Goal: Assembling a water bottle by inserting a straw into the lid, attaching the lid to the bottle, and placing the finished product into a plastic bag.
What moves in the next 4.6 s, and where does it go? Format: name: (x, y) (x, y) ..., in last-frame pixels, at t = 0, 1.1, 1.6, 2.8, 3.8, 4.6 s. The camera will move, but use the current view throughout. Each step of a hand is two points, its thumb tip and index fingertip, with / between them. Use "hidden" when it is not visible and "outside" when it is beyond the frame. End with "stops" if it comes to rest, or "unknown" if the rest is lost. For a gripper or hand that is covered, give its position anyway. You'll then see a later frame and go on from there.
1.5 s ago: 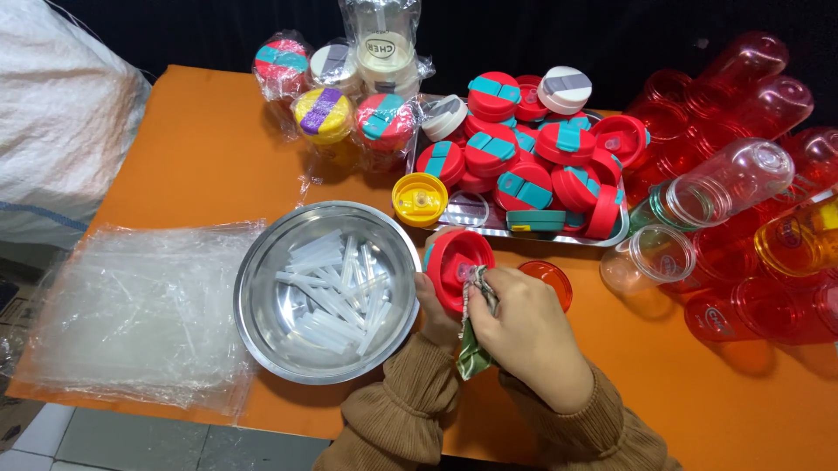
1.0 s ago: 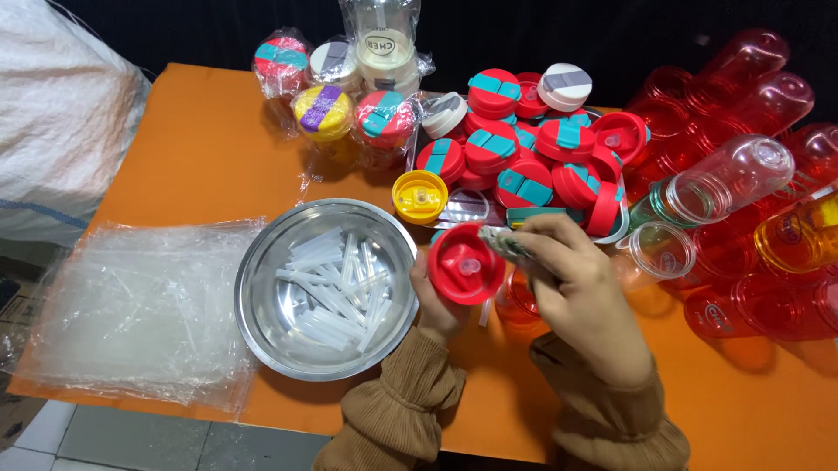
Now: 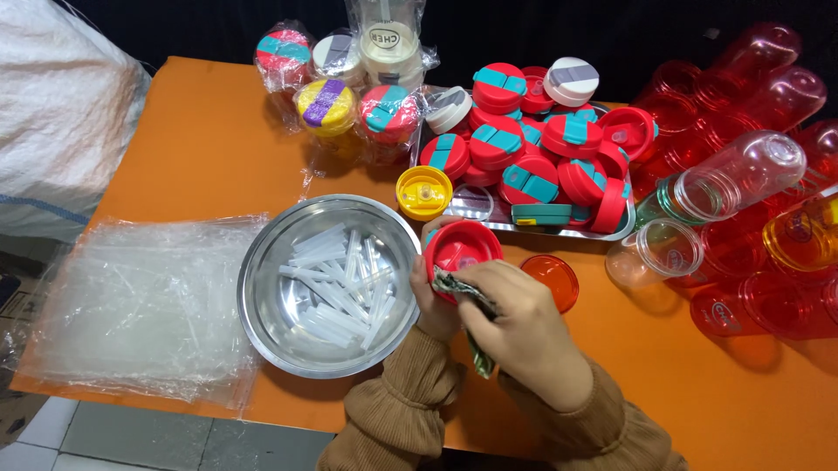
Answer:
red lid with teal flip tab: (462, 258) (457, 257) (450, 259) (461, 248) (474, 242) (478, 260)
green and white patterned cloth: (471, 307) (458, 276) (456, 281) (462, 277) (476, 270) (516, 253)
left hand: (422, 256)/(457, 226) (418, 250)/(451, 226) (415, 245)/(446, 225) (406, 231)/(466, 230) (433, 244)/(482, 225) (434, 245)/(480, 227)
right hand: (467, 294)/(453, 278) (479, 301)/(451, 281) (470, 302)/(464, 289) (475, 294)/(472, 285) (480, 290)/(484, 276) (510, 257)/(504, 248)

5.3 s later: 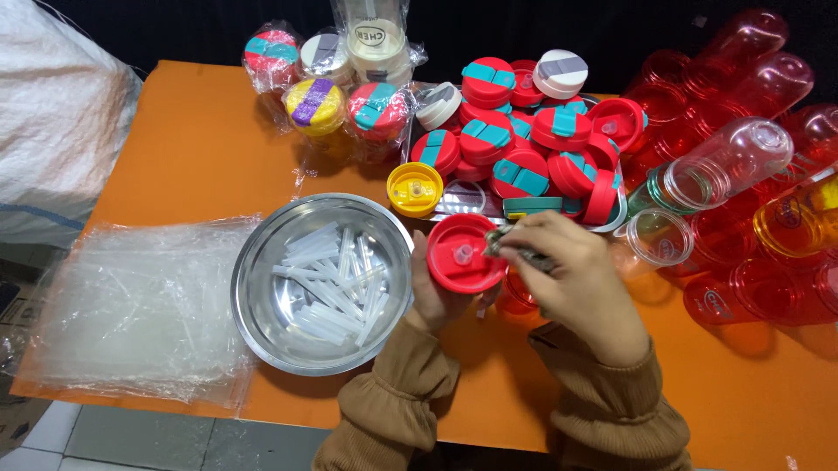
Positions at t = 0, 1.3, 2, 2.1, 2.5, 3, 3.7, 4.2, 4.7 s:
red lid with teal flip tab: (466, 254) (483, 281) (477, 270) (471, 266) (463, 260) (456, 255) (457, 253) (445, 243) (450, 239)
green and white patterned cloth: (513, 249) (505, 244) (506, 243) (508, 245) (512, 258) (506, 262) (513, 245) (475, 294) (479, 286)
left hand: (411, 236)/(489, 239) (432, 251)/(492, 237) (440, 246)/(495, 233) (439, 242)/(494, 229) (419, 236)/(474, 226) (403, 235)/(443, 225) (409, 237)/(446, 227) (401, 244)/(442, 220) (405, 242)/(416, 205)
right hand: (502, 252)/(498, 247) (511, 240)/(500, 242) (501, 242)/(507, 246) (503, 248)/(506, 248) (505, 256)/(500, 246) (497, 263)/(492, 254) (504, 242)/(500, 230) (463, 284)/(460, 274) (468, 277)/(466, 270)

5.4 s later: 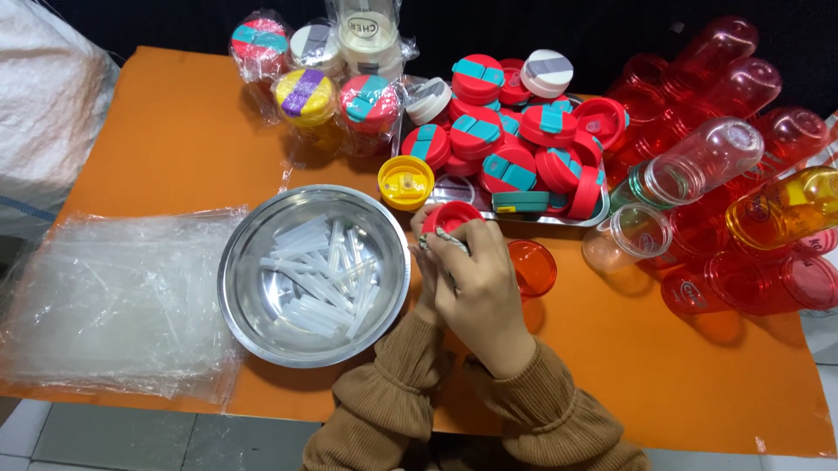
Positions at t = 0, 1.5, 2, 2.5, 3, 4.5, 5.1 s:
red lid with teal flip tab: (452, 220) (430, 233) (432, 233) (439, 235) (455, 241) (457, 248) (458, 249)
green and white patterned cloth: (445, 241) (579, 311) stops
translucent plastic straw: (482, 298) (482, 298) (500, 280) (519, 262) (509, 235) (506, 243) (504, 243)
left hand: (384, 236)/(394, 201) (381, 240)/(416, 205) (383, 238)/(416, 204) (390, 236)/(402, 202) (422, 243)/(443, 206) (432, 244)/(446, 209) (432, 243)/(448, 209)
right hand: (428, 248)/(430, 243) (455, 326)/(462, 303) (476, 332)/(460, 312) (490, 261)/(503, 246) (482, 244)/(494, 226) (479, 247)/(488, 243) (475, 247)/(481, 244)

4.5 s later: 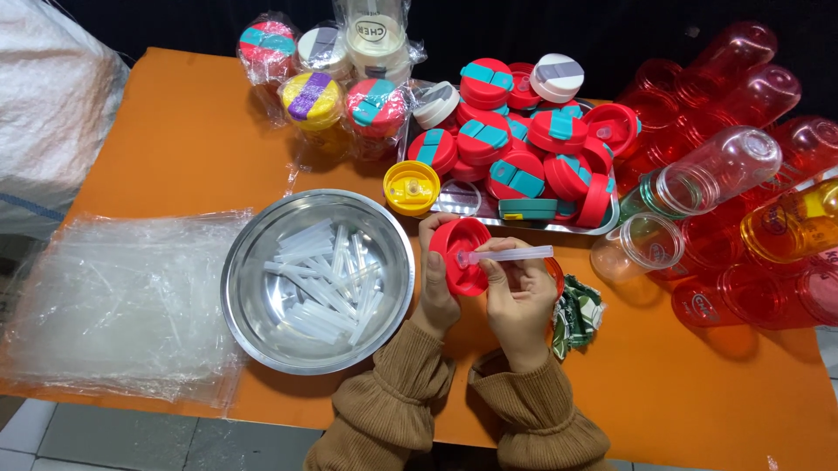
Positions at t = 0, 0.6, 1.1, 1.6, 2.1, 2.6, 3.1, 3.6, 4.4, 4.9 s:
red lid with teal flip tab: (462, 256) (464, 257) (463, 248) (474, 259) (625, 297) (682, 323) (577, 299) (577, 303) (585, 288) (571, 296)
translucent plastic straw: (512, 254) (510, 254) (451, 226) (451, 230) (576, 228) (579, 274) hidden hidden hidden hidden
transparent red bottle: (553, 276) (553, 276) (553, 276) (553, 276) (531, 289) (531, 283) (518, 297) (521, 307) (520, 302) (537, 322)
left hand: (437, 252)/(451, 216) (436, 251)/(454, 216) (416, 227)/(471, 226) (435, 224)/(486, 229) (542, 343)/(515, 242) (543, 313)/(519, 241) (536, 313)/(523, 250) (536, 323)/(526, 277) (533, 302)/(521, 259) (536, 325)/(525, 278)
right hand: (484, 256)/(493, 252) (481, 256)/(487, 253) (525, 259)/(525, 248) (445, 292)/(509, 225) (580, 299)/(658, 249) (607, 308)/(665, 246) (518, 299)/(525, 252) (512, 294)/(524, 256) (517, 288)/(522, 241) (644, 261)/(540, 225)

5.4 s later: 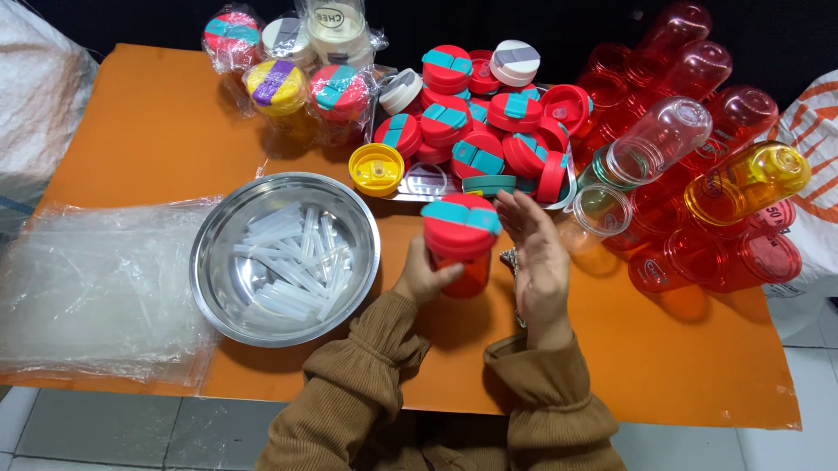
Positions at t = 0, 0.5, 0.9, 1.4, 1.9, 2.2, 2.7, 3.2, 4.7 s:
red lid with teal flip tab: (461, 222) (484, 238) (484, 243) (480, 246) (474, 241) stops
clear plastic bag: hidden hidden hidden hidden hidden hidden (68, 278) (68, 278) (27, 311)
left hand: (470, 268)/(467, 241) (487, 276)/(474, 242) (489, 285)/(479, 224) (479, 286)/(470, 223) (445, 324)/(420, 255) (284, 329)/(287, 315) (192, 311)/(166, 302) (133, 327)/(125, 322) (89, 363)/(73, 359)
right hand: (543, 239)/(517, 195) (463, 271)/(500, 204) (453, 271)/(504, 212) (449, 277)/(503, 222) (473, 301)/(520, 245) (345, 336)/(361, 299) (163, 321)/(141, 290) (197, 303)/(182, 263) (159, 320)/(138, 301)

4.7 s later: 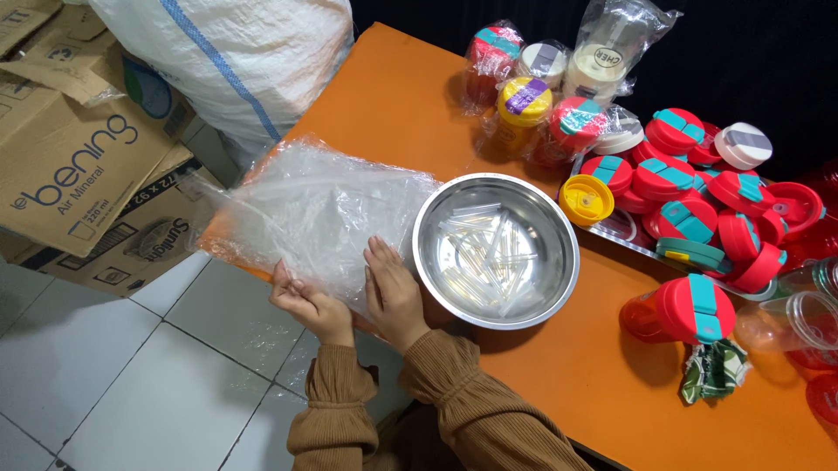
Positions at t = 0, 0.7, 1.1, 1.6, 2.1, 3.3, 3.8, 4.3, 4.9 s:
clear plastic bag: (308, 229) (303, 197) (312, 210) (307, 187) (394, 110) (287, 220) (296, 223) (308, 230) (387, 144)
left hand: (293, 283)/(283, 275) (339, 264)/(312, 251) (352, 269)/(349, 257) (362, 262)/(351, 257) (370, 262)/(351, 260) (336, 278)/(316, 256) (328, 275)/(310, 250) (302, 285)/(298, 256) (344, 269)/(332, 235)
right hand: (366, 271)/(362, 250) (366, 276)/(364, 250) (390, 182)/(395, 168) (394, 152)/(387, 139) (490, 138)/(500, 117) (353, 273)/(357, 244) (350, 270)/(343, 250) (354, 263)/(358, 240) (457, 244)/(459, 211)

